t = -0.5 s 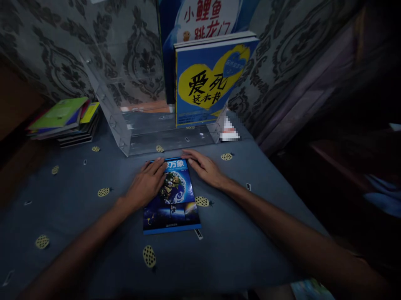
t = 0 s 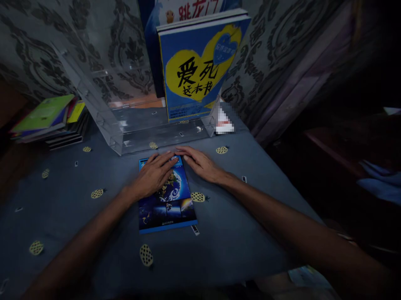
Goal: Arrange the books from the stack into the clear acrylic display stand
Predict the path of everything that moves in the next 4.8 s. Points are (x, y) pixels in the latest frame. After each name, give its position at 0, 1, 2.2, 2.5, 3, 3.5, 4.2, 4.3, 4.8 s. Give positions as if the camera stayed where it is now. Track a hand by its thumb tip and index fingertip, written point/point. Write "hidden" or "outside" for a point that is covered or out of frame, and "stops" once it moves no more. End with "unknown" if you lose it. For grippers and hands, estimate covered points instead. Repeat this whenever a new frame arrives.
blue book with Earth cover: (165, 191) (160, 176) stops
left hand: (171, 170)/(178, 160) (170, 158)/(173, 150) (174, 176)/(185, 173) (173, 181)/(185, 178) (176, 193)/(187, 187) (189, 206)/(187, 189) stops
right hand: (183, 157)/(172, 148) (183, 159)/(172, 152) (178, 156)/(170, 147) (176, 160)/(171, 147) (175, 167)/(171, 149) (176, 168)/(171, 155) (187, 193)/(177, 170) (187, 196)/(177, 171) (188, 203)/(178, 169)

